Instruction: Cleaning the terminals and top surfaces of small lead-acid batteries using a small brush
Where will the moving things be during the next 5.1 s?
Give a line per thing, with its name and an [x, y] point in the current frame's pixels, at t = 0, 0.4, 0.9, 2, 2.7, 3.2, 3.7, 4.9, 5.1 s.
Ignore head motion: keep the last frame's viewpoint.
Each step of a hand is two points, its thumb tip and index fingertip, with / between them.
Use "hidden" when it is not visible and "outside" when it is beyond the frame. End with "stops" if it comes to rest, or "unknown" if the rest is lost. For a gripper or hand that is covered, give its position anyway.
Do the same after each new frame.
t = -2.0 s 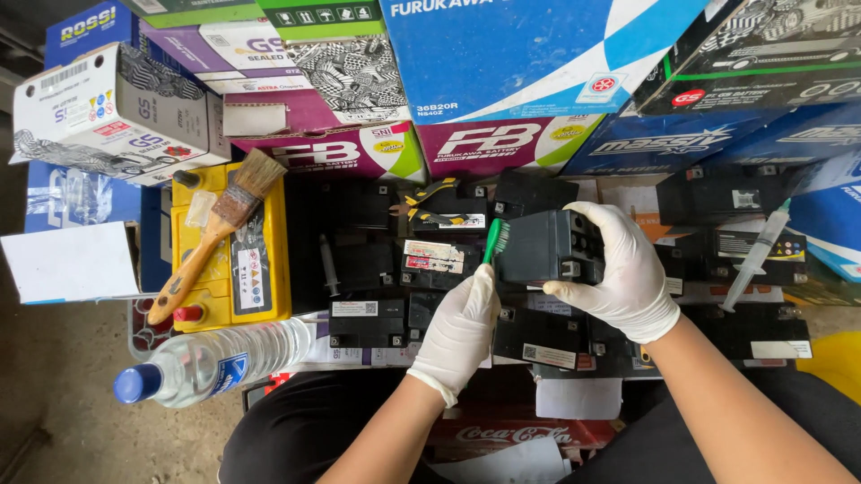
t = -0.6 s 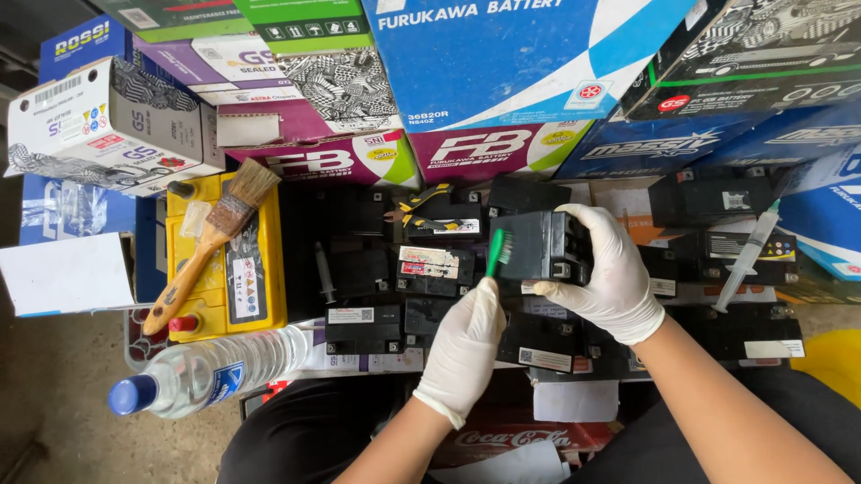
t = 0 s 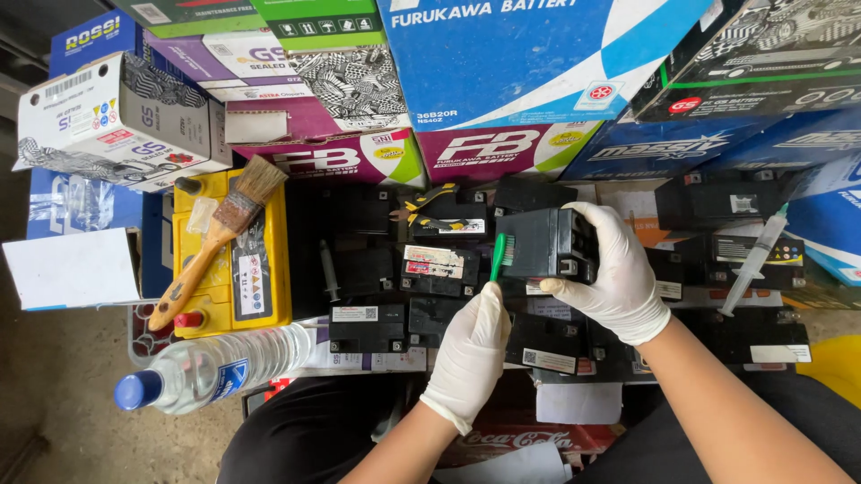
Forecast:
green toothbrush: [496, 265] [527, 295] [504, 276] [510, 265] [496, 252] [490, 249] [510, 255] [495, 239] [504, 246]
left hand: [495, 289]/[501, 320] [524, 317]/[529, 363] [485, 301]/[501, 294] [497, 290]/[521, 287] [494, 269]/[502, 313] [485, 266]/[495, 307] [503, 275]/[498, 318] [488, 257]/[496, 294] [500, 266]/[507, 303]

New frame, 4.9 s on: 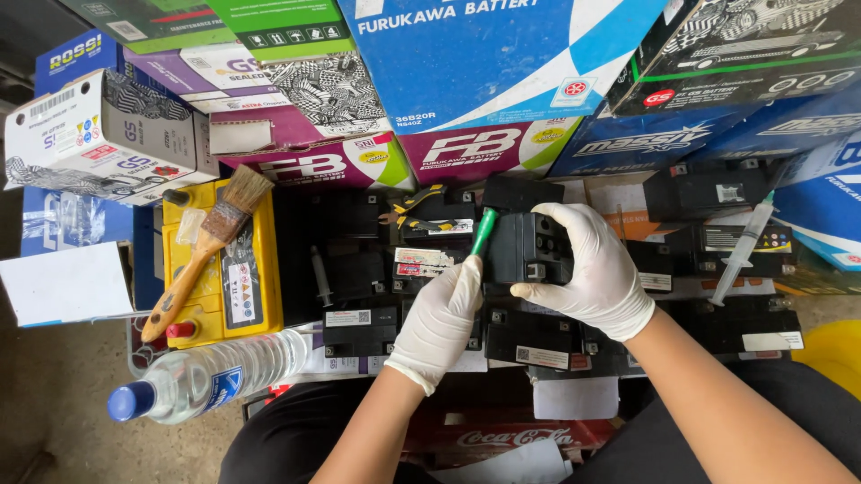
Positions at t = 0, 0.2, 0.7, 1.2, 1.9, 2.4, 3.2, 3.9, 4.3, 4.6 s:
green toothbrush: [480, 241] [490, 247] [469, 241] [486, 247] [499, 254] [485, 252] [484, 259] [477, 255] [491, 260] [475, 250]
left hand: [474, 258]/[484, 295] [486, 267]/[495, 304] [462, 256]/[472, 295] [485, 267]/[491, 305] [494, 277]/[498, 320] [479, 273]/[477, 314] [479, 277]/[479, 319] [470, 271]/[474, 314] [483, 283]/[487, 323] [470, 265]/[476, 307]

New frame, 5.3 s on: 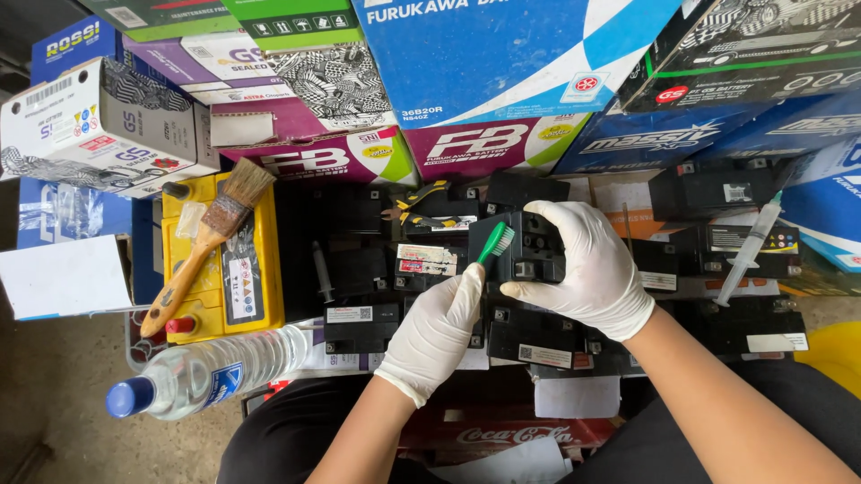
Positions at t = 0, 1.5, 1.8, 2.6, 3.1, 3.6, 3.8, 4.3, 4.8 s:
green toothbrush: [486, 251] [494, 255] [485, 249] [478, 243] [521, 271] [498, 258] [470, 245] [481, 256] [476, 245]
left hand: [482, 267]/[484, 312] [490, 276]/[497, 317] [482, 270]/[487, 313] [468, 260]/[478, 303] [501, 283]/[490, 327] [490, 283]/[492, 325] [466, 265]/[469, 302] [478, 275]/[472, 321] [470, 258]/[478, 308]

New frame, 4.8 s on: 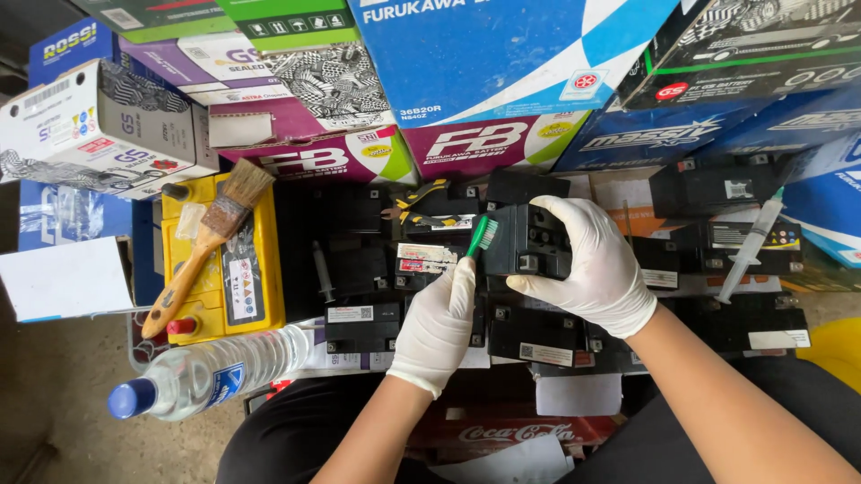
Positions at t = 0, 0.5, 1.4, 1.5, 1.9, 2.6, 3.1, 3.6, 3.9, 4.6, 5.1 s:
green toothbrush: [475, 243] [492, 249] [496, 262] [497, 269] [501, 264] [497, 296] [474, 273] [475, 271] [479, 266] [486, 256] [484, 262]
small black lead-acid battery: [525, 242] [519, 245] [515, 246] [514, 247] [514, 247] [507, 253] [504, 253] [503, 253] [508, 251] [538, 241] [543, 243]
left hand: [469, 256]/[477, 306] [484, 273]/[492, 310] [491, 279]/[489, 332] [491, 285]/[495, 333] [495, 283]/[486, 335] [497, 318]/[486, 367] [469, 292]/[461, 344] [470, 292]/[473, 336] [476, 288]/[480, 329] [482, 276]/[484, 319] [482, 282]/[483, 329]
right hand: [510, 284]/[536, 200] [508, 288]/[532, 202] [503, 283]/[531, 203] [504, 283]/[530, 202] [503, 284]/[529, 203] [504, 289]/[518, 212] [489, 292]/[513, 210] [491, 293]/[514, 212] [497, 292]/[518, 211] [534, 280]/[560, 199] [534, 282]/[560, 203]

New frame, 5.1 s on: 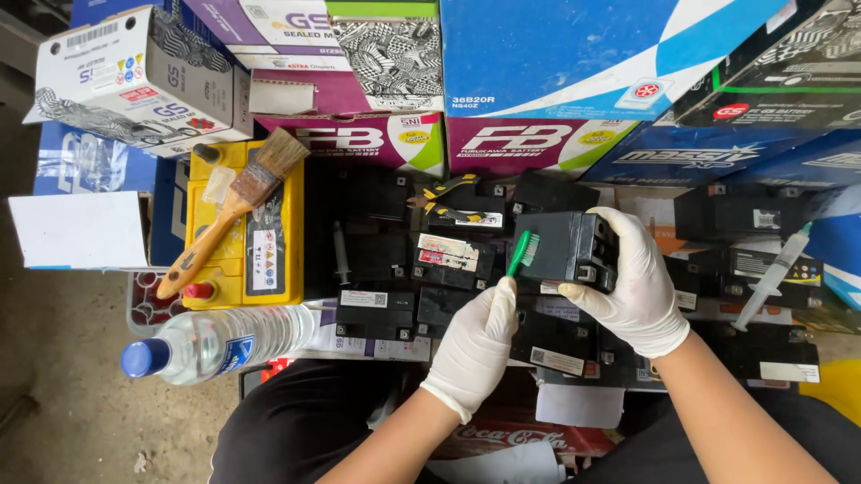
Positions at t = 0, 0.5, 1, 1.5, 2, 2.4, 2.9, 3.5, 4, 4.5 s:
green toothbrush: [515, 261] [479, 243] [472, 241] [463, 234] [583, 237] [599, 310] [694, 273] [625, 278] [649, 273] [666, 269]
small black lead-acid battery: [565, 250] [545, 251] [524, 269] [533, 267] [533, 267] [533, 267] [541, 268] stops
left hand: [512, 280]/[506, 327] [468, 263]/[479, 302] [467, 265]/[491, 280] [478, 249]/[502, 240] [620, 276]/[634, 239] [537, 231]/[543, 194] [595, 313]/[583, 215] [583, 317]/[579, 221] [584, 317]/[579, 225] [588, 321]/[587, 221]
right hand: [562, 286]/[596, 210] [533, 291]/[574, 209] [506, 315]/[529, 231] [508, 322]/[538, 221] [626, 281]/[615, 239] [643, 346]/[631, 306] [720, 319]/[708, 286] [658, 325]/[653, 284] [676, 314]/[671, 284] [685, 308]/[686, 272]

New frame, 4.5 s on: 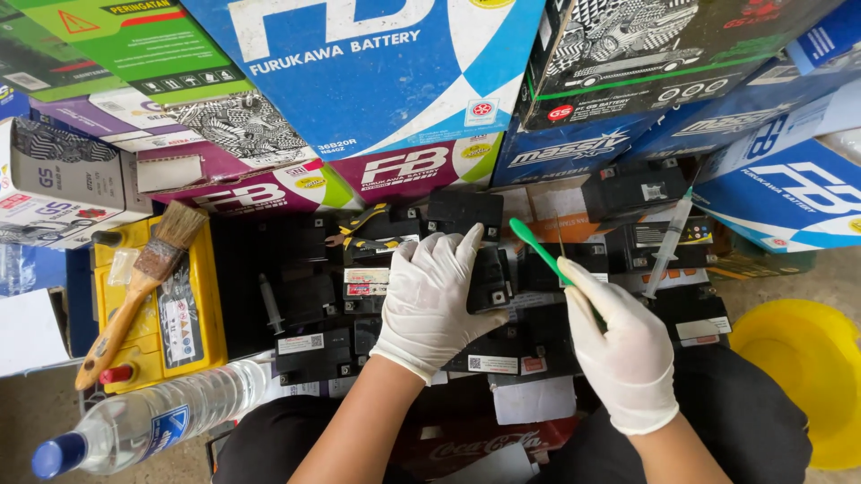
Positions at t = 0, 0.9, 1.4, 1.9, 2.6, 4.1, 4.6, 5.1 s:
green toothbrush: [549, 261] [525, 272] [492, 279] [498, 279] [534, 312] [516, 319] [499, 297] [523, 274]
left hand: [505, 321]/[480, 229] [484, 310]/[463, 232] stops
right hand: [573, 293]/[565, 260] [542, 314]/[537, 270] [515, 324]/[508, 281] [522, 322]/[513, 280] [543, 360]/[544, 317] [527, 369]/[531, 327] [520, 338]/[517, 297] [530, 315]/[527, 278]

